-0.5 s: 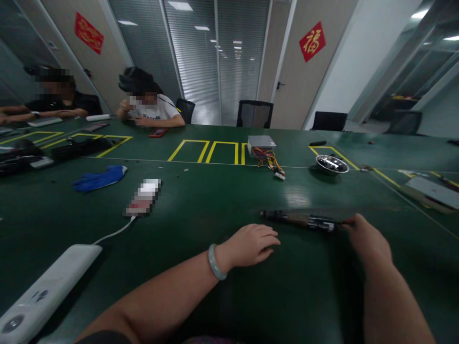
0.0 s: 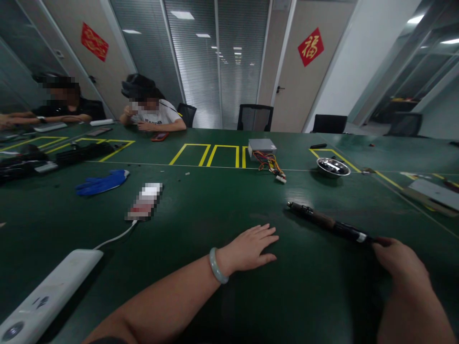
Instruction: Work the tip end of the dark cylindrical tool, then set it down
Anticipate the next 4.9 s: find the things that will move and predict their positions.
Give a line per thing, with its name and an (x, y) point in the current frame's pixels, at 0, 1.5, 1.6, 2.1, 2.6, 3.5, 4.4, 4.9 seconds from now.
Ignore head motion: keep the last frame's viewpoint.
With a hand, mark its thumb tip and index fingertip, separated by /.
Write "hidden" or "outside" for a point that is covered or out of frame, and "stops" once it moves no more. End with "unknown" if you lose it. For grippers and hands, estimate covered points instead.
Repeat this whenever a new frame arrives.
dark cylindrical corded electric screwdriver: (330, 224) (330, 223) (330, 223) (328, 222) (325, 220) (246, 239) (239, 238) (239, 238)
left hand: (277, 260)/(281, 237) (279, 272)/(286, 242) (278, 272)/(286, 242) (279, 271)/(286, 242) (279, 272)/(287, 243) (286, 264)/(292, 235) (272, 251)/(278, 243) (276, 249)/(276, 243)
right hand: (373, 240)/(377, 237) (283, 239)/(276, 219) (301, 226)/(301, 207) (335, 229)/(344, 224) (332, 226)/(337, 217) (289, 255)/(282, 236) (296, 231)/(289, 228) (299, 256)/(293, 243)

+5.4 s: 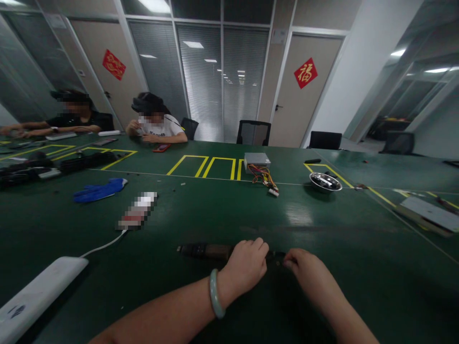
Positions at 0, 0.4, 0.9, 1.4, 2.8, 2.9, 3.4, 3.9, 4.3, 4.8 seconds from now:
dark cylindrical corded electric screwdriver: (227, 252) (224, 252) (224, 252) (223, 251) (223, 250) (223, 250) (223, 249) (222, 250) (225, 251) (284, 247)
left hand: (264, 260)/(264, 257) (263, 262)/(264, 256) (264, 260)/(263, 255) (264, 259)/(263, 256) (264, 259)/(264, 257) (263, 259)/(263, 257) (264, 259)/(263, 256) (264, 259)/(264, 254) (269, 266)/(276, 257) (271, 292)/(279, 267)
right hand: (290, 261)/(286, 266) (284, 251)/(280, 252) (279, 257)/(277, 257) (278, 256)/(276, 256) (275, 256)/(269, 257) (274, 257)/(269, 257) (276, 256)/(271, 256) (273, 256)/(269, 256) (280, 252)/(274, 252) unknown

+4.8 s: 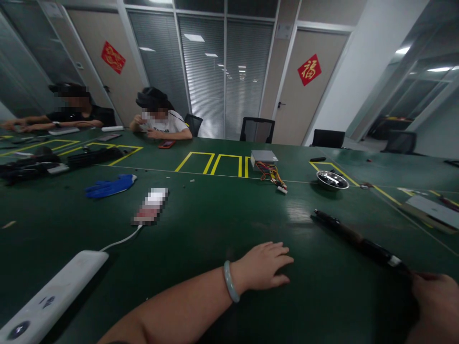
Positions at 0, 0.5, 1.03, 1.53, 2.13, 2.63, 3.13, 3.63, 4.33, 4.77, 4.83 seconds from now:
dark cylindrical corded electric screwdriver: (304, 241) (357, 238) (357, 238) (357, 238) (357, 238) (357, 238) (356, 238) (356, 238) (259, 231) stops
left hand: (290, 284)/(296, 260) (293, 283)/(293, 253) (292, 300)/(288, 277) (293, 301)/(284, 279) (294, 294)/(281, 280) (295, 280)/(292, 269) unknown

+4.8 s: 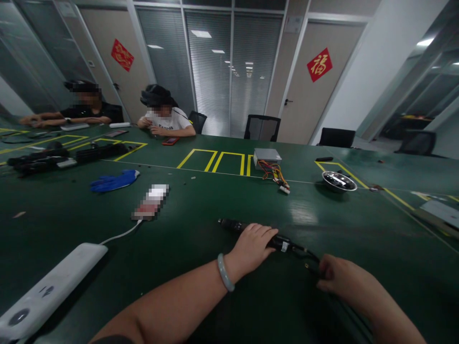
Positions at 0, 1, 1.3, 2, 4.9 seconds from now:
dark cylindrical corded electric screwdriver: (256, 235) (242, 233) (242, 233) (242, 233) (358, 240)
left hand: (277, 251)/(280, 232) (271, 255)/(275, 244) (274, 250)/(275, 248) (276, 251)/(276, 249) (276, 262)/(281, 242)
right hand: (324, 282)/(323, 273) (292, 248)/(288, 247) (289, 252)/(286, 253) (286, 252)/(282, 253) (339, 234)/(341, 217)

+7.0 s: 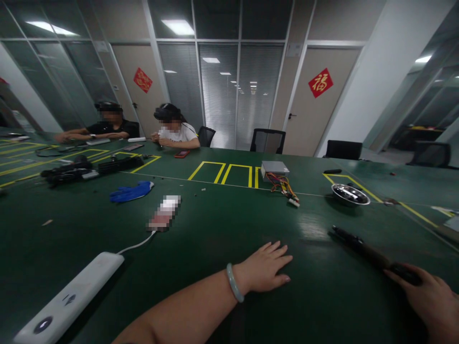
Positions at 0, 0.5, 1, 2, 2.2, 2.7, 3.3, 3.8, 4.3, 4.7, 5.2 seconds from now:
dark cylindrical corded electric screwdriver: hidden (288, 245) (264, 255) (258, 250) stops
left hand: (292, 282)/(296, 257) (299, 278)/(307, 262) (297, 271)/(303, 253) (282, 268)/(292, 256) (282, 268)/(292, 257) (295, 270)/(297, 263) (301, 269)/(299, 265) stops

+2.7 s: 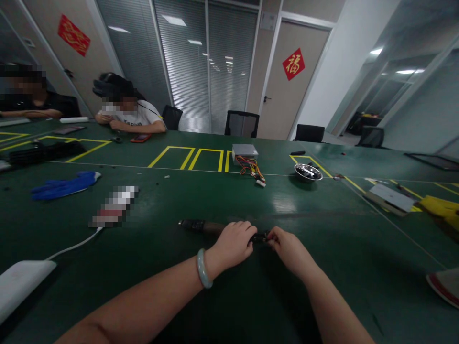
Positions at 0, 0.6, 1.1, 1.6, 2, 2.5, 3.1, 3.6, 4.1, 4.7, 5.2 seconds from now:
dark cylindrical corded electric screwdriver: (221, 230) (222, 228) (220, 227) (219, 227) (219, 228) (219, 228) (218, 228) (257, 227) (350, 236) (349, 240) (349, 240)
left hand: (253, 243)/(255, 237) (258, 241)/(257, 238) (259, 241)/(256, 238) (258, 241)/(256, 238) (258, 240)/(256, 237) (258, 240)/(256, 237) (257, 244)/(260, 236) (260, 266)/(270, 263) (261, 275)/(273, 253) (261, 276)/(272, 253) (233, 254)/(235, 252)
right hand: (273, 242)/(269, 240) (267, 241)/(266, 241) (267, 241)/(266, 241) (267, 241)/(267, 242) (268, 240)/(267, 241) (266, 240)/(266, 241) (266, 237)/(264, 237) (300, 229)/(301, 229) (409, 273)/(408, 274) (316, 227)/(324, 217) (208, 259)/(203, 249)

